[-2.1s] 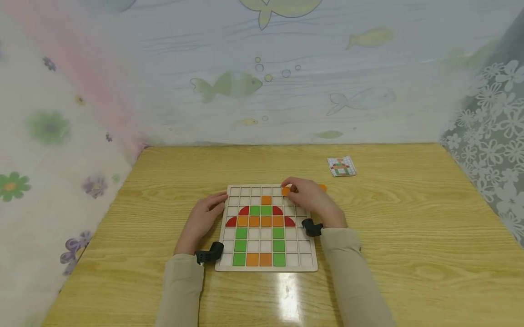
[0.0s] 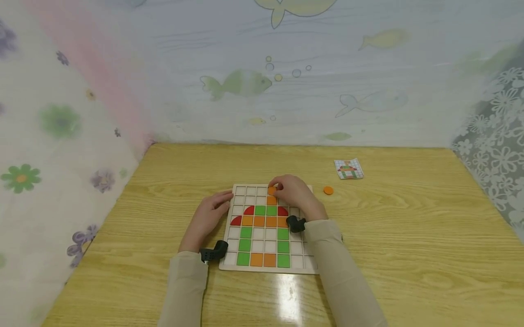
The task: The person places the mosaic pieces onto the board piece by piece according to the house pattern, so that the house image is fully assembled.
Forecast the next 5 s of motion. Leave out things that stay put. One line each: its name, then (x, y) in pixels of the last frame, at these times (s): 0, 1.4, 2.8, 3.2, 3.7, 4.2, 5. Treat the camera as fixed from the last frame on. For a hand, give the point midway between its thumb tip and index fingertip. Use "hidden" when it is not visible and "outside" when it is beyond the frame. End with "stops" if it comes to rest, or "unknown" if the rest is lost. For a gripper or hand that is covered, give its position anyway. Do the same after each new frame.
orange round mosaic piece: (328, 191) (328, 191) (329, 189) (329, 189) (329, 188) (322, 184) (301, 188)
right hand: (269, 189) (287, 185) (323, 187) (324, 189) (324, 188) (315, 184) (295, 186)

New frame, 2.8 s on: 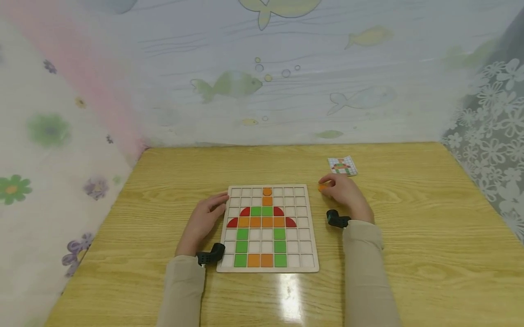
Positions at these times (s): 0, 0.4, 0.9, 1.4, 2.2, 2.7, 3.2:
orange round mosaic piece: (323, 187) (323, 187) (322, 186) (315, 183) (295, 188) (286, 189) (278, 191)
right hand: (318, 185) (318, 187) (318, 187) (309, 183) (289, 185) (282, 186) (276, 188)

